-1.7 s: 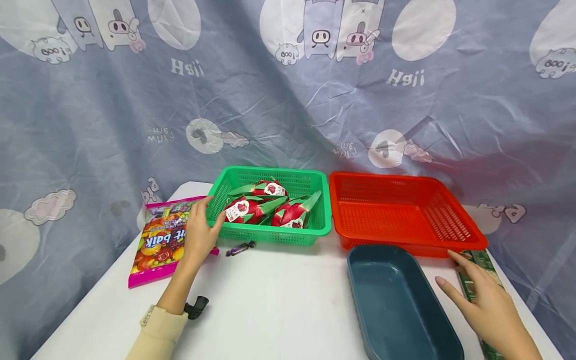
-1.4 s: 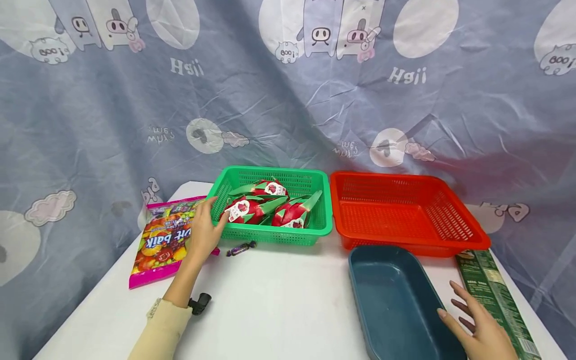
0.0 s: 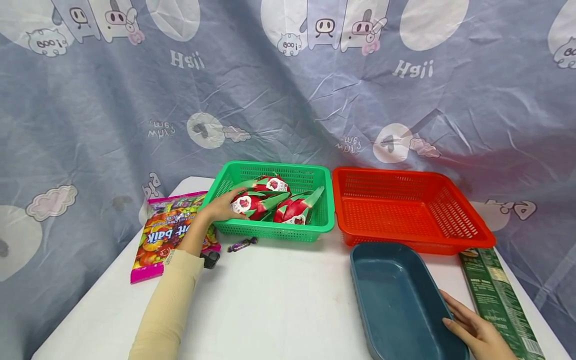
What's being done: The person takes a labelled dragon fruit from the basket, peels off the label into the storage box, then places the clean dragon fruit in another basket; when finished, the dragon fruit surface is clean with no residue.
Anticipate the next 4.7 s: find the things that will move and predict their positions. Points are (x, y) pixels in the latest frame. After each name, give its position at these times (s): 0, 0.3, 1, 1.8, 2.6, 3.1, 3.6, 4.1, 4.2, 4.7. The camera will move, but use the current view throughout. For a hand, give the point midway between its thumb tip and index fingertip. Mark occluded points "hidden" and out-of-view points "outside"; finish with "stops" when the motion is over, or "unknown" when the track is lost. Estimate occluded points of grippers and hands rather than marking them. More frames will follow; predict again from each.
red dragon fruit: (249, 206) (249, 206) (250, 205) (248, 198) (271, 211) (293, 241) (314, 273) (324, 280) (323, 279) (327, 274)
white dragon fruit label: (241, 204) (241, 203) (241, 201) (236, 197) (258, 212) (278, 248) (298, 276) (308, 284) (309, 283) (326, 279)
left hand: (254, 202) (253, 203) (254, 202) (251, 195) (275, 207) (295, 241) (316, 270) (327, 279) (327, 278) (306, 248)

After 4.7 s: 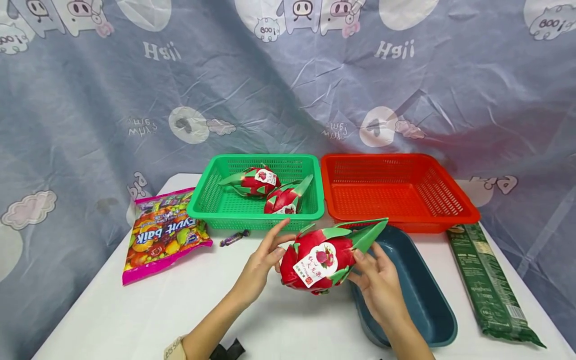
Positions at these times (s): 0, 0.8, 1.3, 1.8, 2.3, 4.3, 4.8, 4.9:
red dragon fruit: (317, 260) (309, 262) (305, 254) (299, 245) (303, 245) (292, 241) stops
white dragon fruit label: (316, 264) (309, 269) (306, 260) (305, 251) (309, 250) (385, 221) (374, 232) (378, 236)
left hand: (295, 236) (306, 247) (301, 239) (287, 230) stops
right hand: (362, 244) (352, 242) (351, 232) (324, 258) (313, 269) (396, 241) (387, 244) (389, 249)

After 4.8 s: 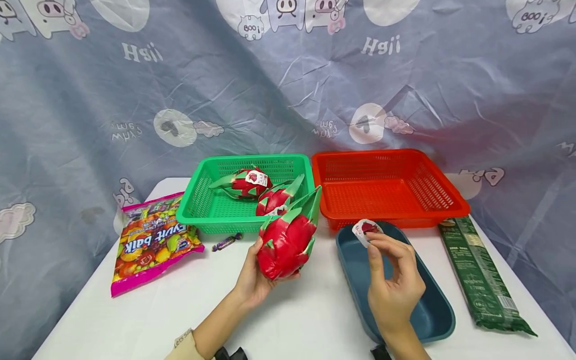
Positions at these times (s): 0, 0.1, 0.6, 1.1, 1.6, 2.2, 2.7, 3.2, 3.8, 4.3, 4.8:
red dragon fruit: (286, 245) (284, 244) (281, 240) (285, 241) (284, 240) (283, 240) (289, 231) (292, 232) (327, 176) (378, 147) (402, 176)
white dragon fruit label: (366, 232) (371, 236) (398, 246) (375, 265) (371, 277) (372, 280) stops
left hand: (279, 235) (278, 233) (272, 229) (272, 229) (272, 230) (273, 229) (279, 221) (282, 221) (317, 168) (378, 143) (409, 176)
right hand: (380, 244) (382, 249) (408, 256) (384, 273) (380, 284) (377, 302) (379, 286) (378, 285) (388, 278) (413, 267) (417, 270)

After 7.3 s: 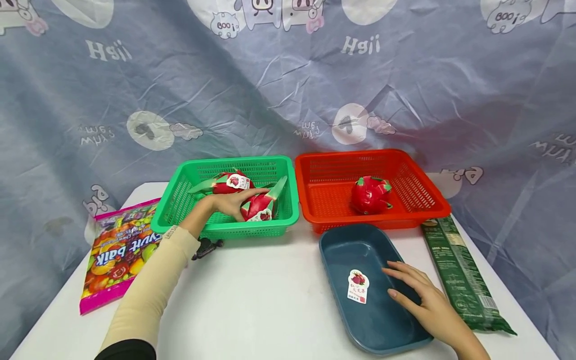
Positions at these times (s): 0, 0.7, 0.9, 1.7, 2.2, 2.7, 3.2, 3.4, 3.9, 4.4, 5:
red dragon fruit: (260, 207) (259, 206) (259, 205) (253, 183) (246, 183) (287, 231) (293, 247) (291, 250) stops
white dragon fruit label: (263, 216) (265, 214) (267, 215) (262, 185) (246, 185) (300, 233) (313, 254) (311, 254) (311, 251) stops
left hand: (262, 207) (264, 207) (265, 205) (256, 178) (246, 181) (290, 225) (299, 245) stops
right hand: (390, 283) (390, 283) (390, 283) (389, 282) (373, 275) (327, 264) (315, 271) (314, 274) (311, 280) (320, 276) (328, 265)

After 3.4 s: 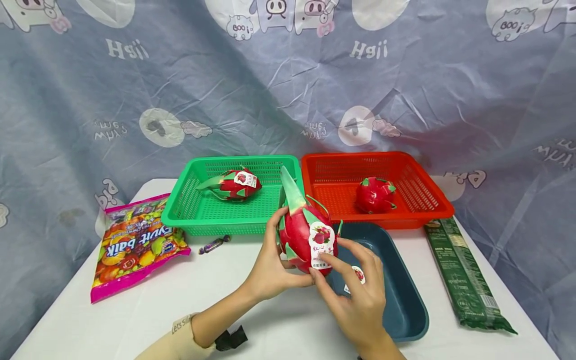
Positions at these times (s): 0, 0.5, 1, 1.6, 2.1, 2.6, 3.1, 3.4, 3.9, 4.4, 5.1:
red dragon fruit: (307, 236) (308, 237) (309, 241) (307, 242) (305, 243) (305, 244) (302, 244) (304, 248) (306, 253) (297, 242) (287, 234)
white dragon fruit label: (321, 245) (322, 241) (322, 241) (324, 242) (324, 243) (326, 244) (333, 246) (339, 247) (346, 248) (401, 239) (365, 254)
left hand: (309, 240) (310, 240) (311, 240) (310, 239) (309, 240) (308, 240) (307, 242) (309, 247) (312, 252) (304, 243) (291, 231)
right hand: (324, 264) (322, 269) (330, 266) (337, 257) (344, 258) (349, 256) (359, 249) (367, 247) (374, 241) (431, 241) (376, 244)

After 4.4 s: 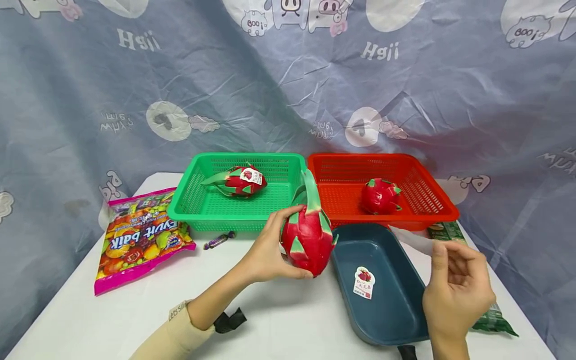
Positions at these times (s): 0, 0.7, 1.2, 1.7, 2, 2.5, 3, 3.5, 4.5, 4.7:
red dragon fruit: (308, 240) (298, 231) (299, 231) (300, 233) (299, 233) (301, 233) (301, 233) (303, 231) (353, 177) (353, 177)
white dragon fruit label: (411, 240) (372, 254) (352, 240) (346, 244) (349, 237) (345, 252) (340, 256) (343, 261) stops
left hand: (314, 241) (302, 228) (302, 228) (302, 228) (303, 229) (304, 230) (303, 231) (303, 228) (360, 173) (360, 175)
right hand: (443, 243) (385, 245) (362, 241) (361, 244) (365, 241) (357, 253) (353, 258) (359, 262) (428, 216) (427, 216)

